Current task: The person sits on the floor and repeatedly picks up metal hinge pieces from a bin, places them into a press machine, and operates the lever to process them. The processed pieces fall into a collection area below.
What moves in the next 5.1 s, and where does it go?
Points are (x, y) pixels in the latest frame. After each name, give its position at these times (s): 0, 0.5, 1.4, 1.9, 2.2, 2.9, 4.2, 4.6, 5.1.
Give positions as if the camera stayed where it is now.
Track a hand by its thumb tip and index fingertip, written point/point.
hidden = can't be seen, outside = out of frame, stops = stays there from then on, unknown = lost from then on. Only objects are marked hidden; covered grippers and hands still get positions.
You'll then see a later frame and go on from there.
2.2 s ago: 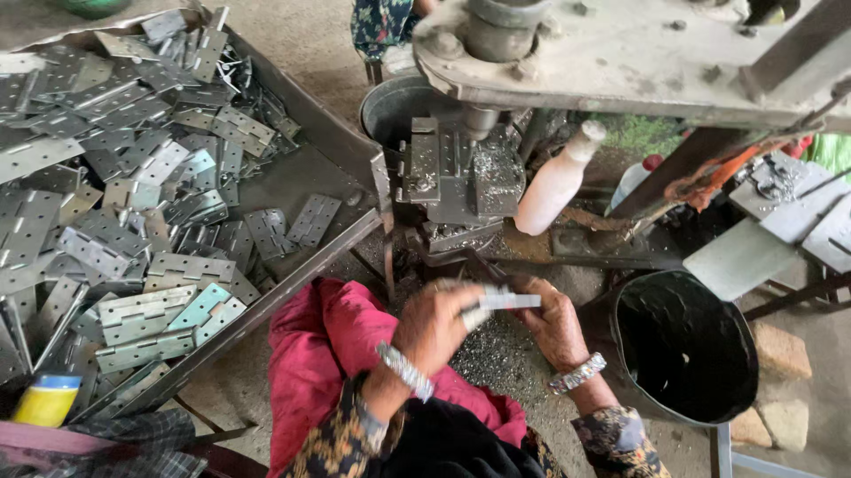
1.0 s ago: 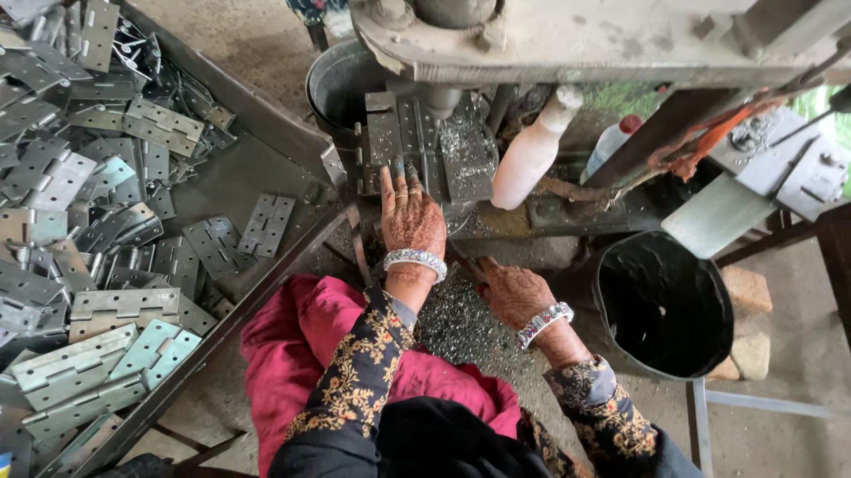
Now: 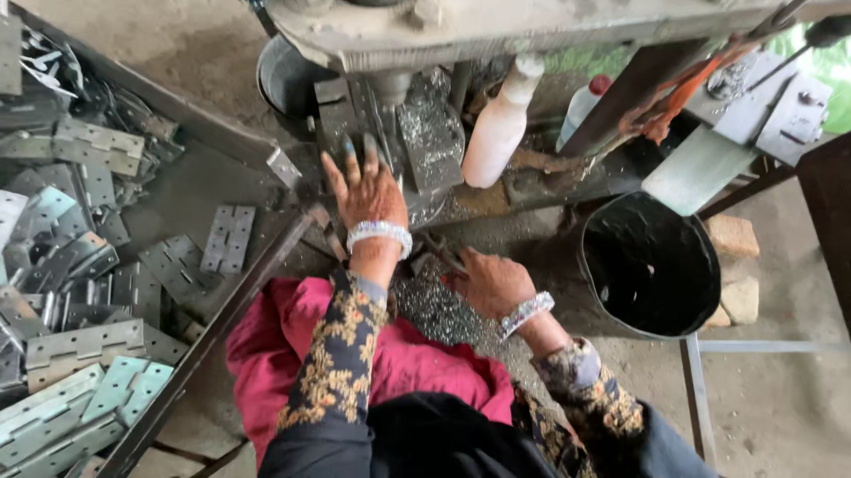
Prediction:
bent metal press lever: (441, 252) (446, 267) (435, 270) (446, 258) (437, 259) (439, 238) (433, 244) (425, 250) (419, 258)
steel hinge with holes: (376, 143) (381, 149) (362, 138) hidden hidden hidden (358, 157) stops
left hand: (390, 176)/(376, 161) (380, 178)/(370, 156) (363, 165)/(354, 152) (356, 156)/(349, 140) (336, 158)/(332, 131) (343, 221)/(329, 198) (365, 194)/(346, 175) (369, 195)/(351, 169) (381, 192)/(353, 174)
right hand: (454, 289)/(475, 274) (450, 290)/(467, 277) (442, 294)/(456, 283) (440, 294)/(453, 283) (436, 278)/(444, 280) (426, 252)/(438, 247) (417, 264)/(439, 245) (415, 268)/(438, 248) (412, 281)/(436, 253)

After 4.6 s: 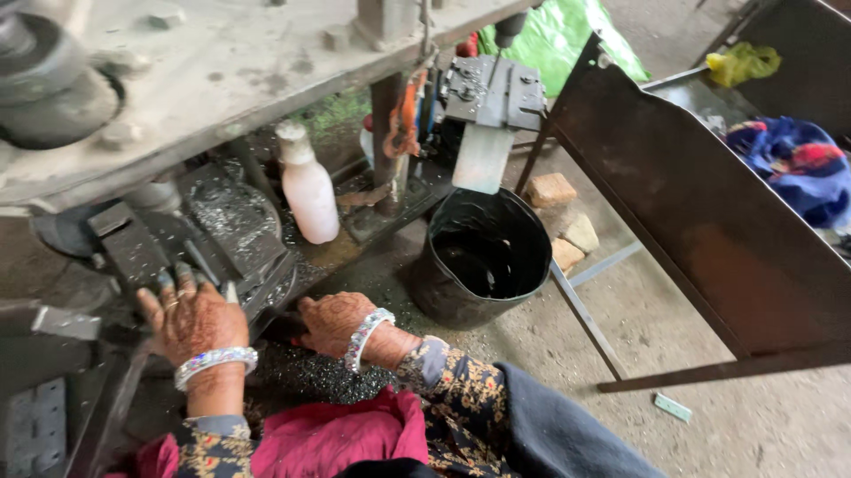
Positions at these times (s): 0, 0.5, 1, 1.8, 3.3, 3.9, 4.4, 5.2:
bent metal press lever: (290, 325) (282, 338) (265, 352) (292, 356) (262, 369) (263, 335) stops
steel hinge with holes: (199, 263) (200, 269) (187, 275) (182, 259) (171, 248) stops
left hand: (227, 295)/(198, 279) (235, 287)/(199, 283) (228, 285)/(195, 275) (225, 280)/(200, 271) (221, 385)/(181, 364) outside outside outside
right hand: (297, 344)/(316, 314) (300, 356)/(317, 318) (325, 356)/(318, 335) (336, 352)/(352, 331) (357, 389)/(338, 354) outside (414, 444)/(370, 433) (302, 444)/(291, 420)

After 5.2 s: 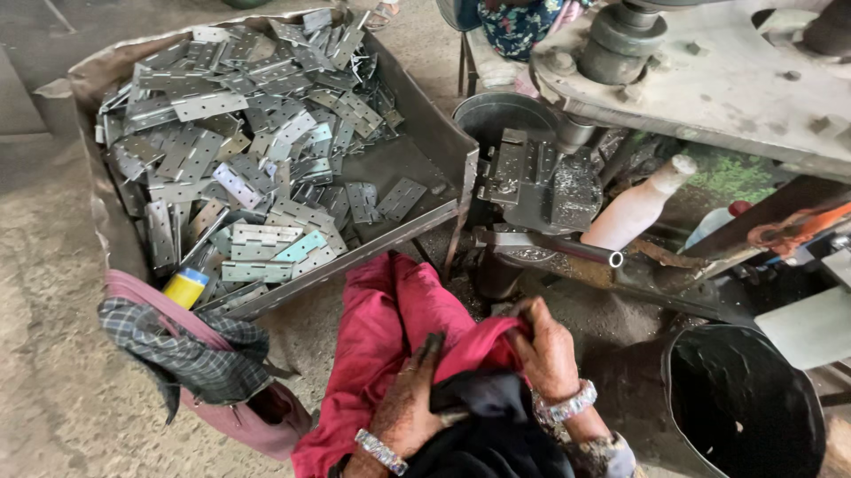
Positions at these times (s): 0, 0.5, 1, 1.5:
left hand: (465, 416)/(438, 332) (324, 369)/(309, 331) outside (377, 304)/(376, 293)
right hand: (509, 331)/(520, 311) (497, 353)/(492, 332) (590, 468)/(587, 467) (593, 269)/(602, 263)

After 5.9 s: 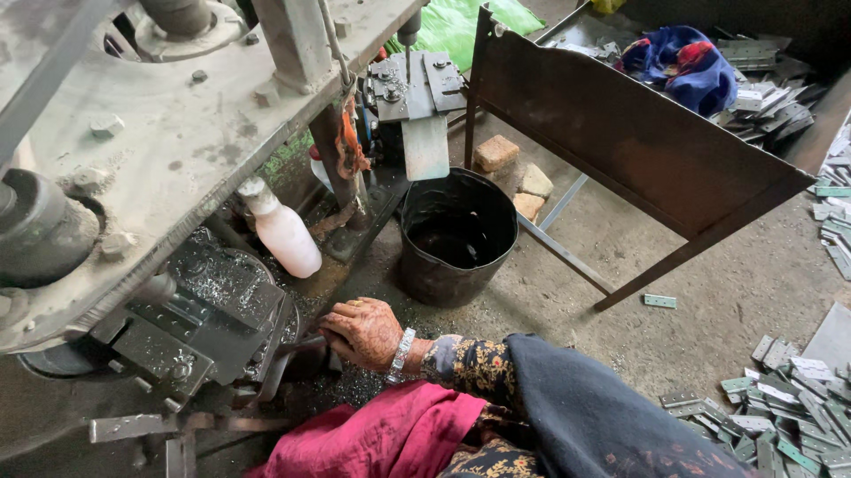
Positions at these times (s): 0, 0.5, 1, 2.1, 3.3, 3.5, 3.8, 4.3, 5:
bent metal press lever: (306, 344) (305, 347) (304, 343) (296, 352) (300, 351) (298, 351) (305, 357) (308, 368) (293, 349)
steel hinge with holes: hidden hidden hidden hidden hidden hidden outside (193, 372) (203, 342)
right hand: (328, 340)/(324, 327) (333, 344)/(326, 328) (330, 343)/(323, 329) (328, 359)/(315, 341) (326, 354)/(321, 339) (325, 348)/(328, 336) (339, 349)/(332, 332) (330, 363)/(336, 353) (318, 360)/(325, 343)

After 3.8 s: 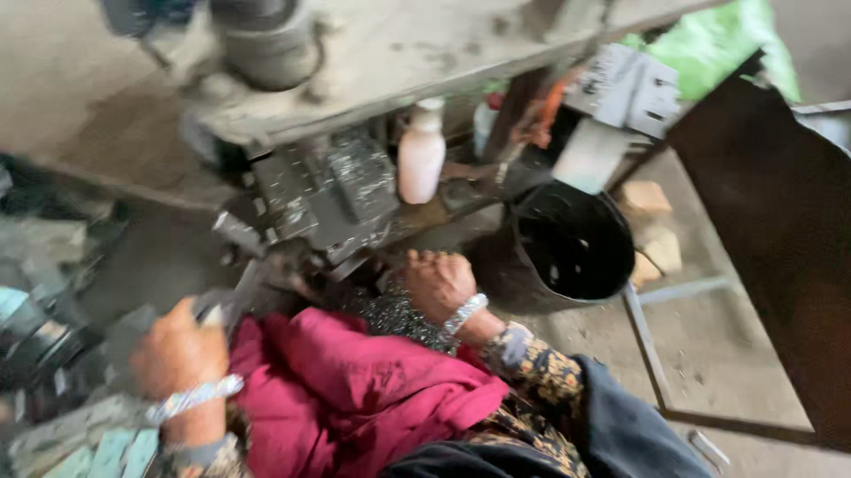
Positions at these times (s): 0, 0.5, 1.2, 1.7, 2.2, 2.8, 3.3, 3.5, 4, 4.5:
bent metal press lever: (387, 270) (384, 280) (380, 257) (377, 263) (378, 268) (387, 273) (406, 280) (400, 275) (404, 280) (414, 290)
steel hinge with holes: (213, 311) (296, 230) (324, 207) (320, 214) (319, 211) (314, 207) (302, 197) (306, 200) (300, 186) (290, 171)
left hand: (217, 318)/(199, 306) (343, 265)/(326, 244) (337, 240)/(315, 226) (338, 242)/(313, 232) (338, 241)/(318, 230) (345, 230)/(324, 220) (340, 221)/(319, 207) (337, 219)/(321, 207) (329, 208)/(314, 194) (325, 196)/(312, 180)
right hand: (417, 280)/(419, 263) (404, 287)/(412, 282) (396, 279)/(406, 268) (387, 293)/(404, 275) (387, 301)/(406, 274) (393, 293)/(414, 276) (419, 300)/(434, 291) (417, 293)/(433, 282) (417, 301)/(435, 290) (423, 307)/(437, 296)

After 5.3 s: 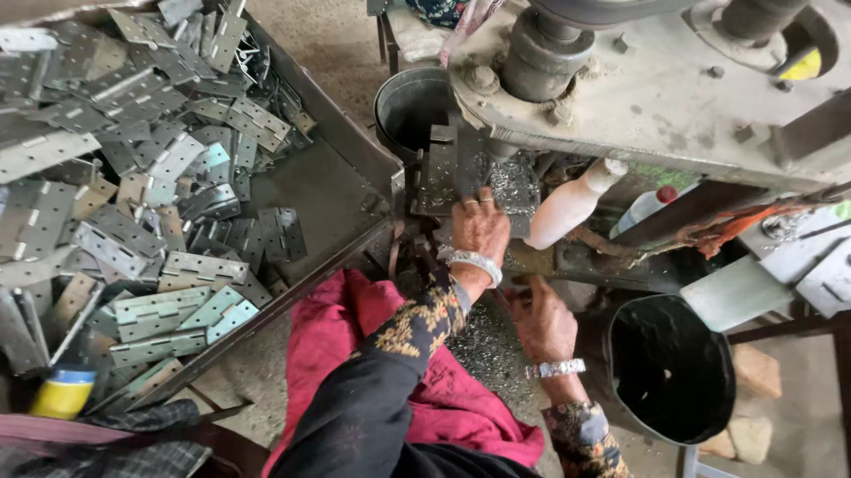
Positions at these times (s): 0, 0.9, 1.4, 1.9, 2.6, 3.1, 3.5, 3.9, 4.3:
bent metal press lever: (507, 292) (499, 315) (495, 308) (498, 309) (489, 309) (491, 300) (489, 293) (503, 297) (486, 285)
steel hinge with holes: (471, 179) (473, 184) (472, 181) (474, 175) (467, 159) (474, 176) (474, 176) hidden hidden
steel hinge with holes: (281, 234) (281, 234) (281, 234) (281, 234) (281, 234) (273, 229) (322, 223) (322, 220) (295, 241)
left hand: (493, 224)/(490, 216) (487, 221)/(467, 198) (481, 221)/(467, 198) (475, 210)/(468, 199) (479, 195)/(471, 178) (300, 242)/(284, 225) (319, 227)/(302, 215) (318, 226)/(301, 207) (290, 258)/(290, 231)
right hand: (512, 300)/(524, 285) (495, 323)/(507, 321) (495, 326)/(511, 330) (497, 325)/(512, 329) (493, 328)/(509, 329) (511, 296)/(526, 287) (513, 300)/(524, 287) (508, 306)/(520, 287) (491, 304)/(508, 294)

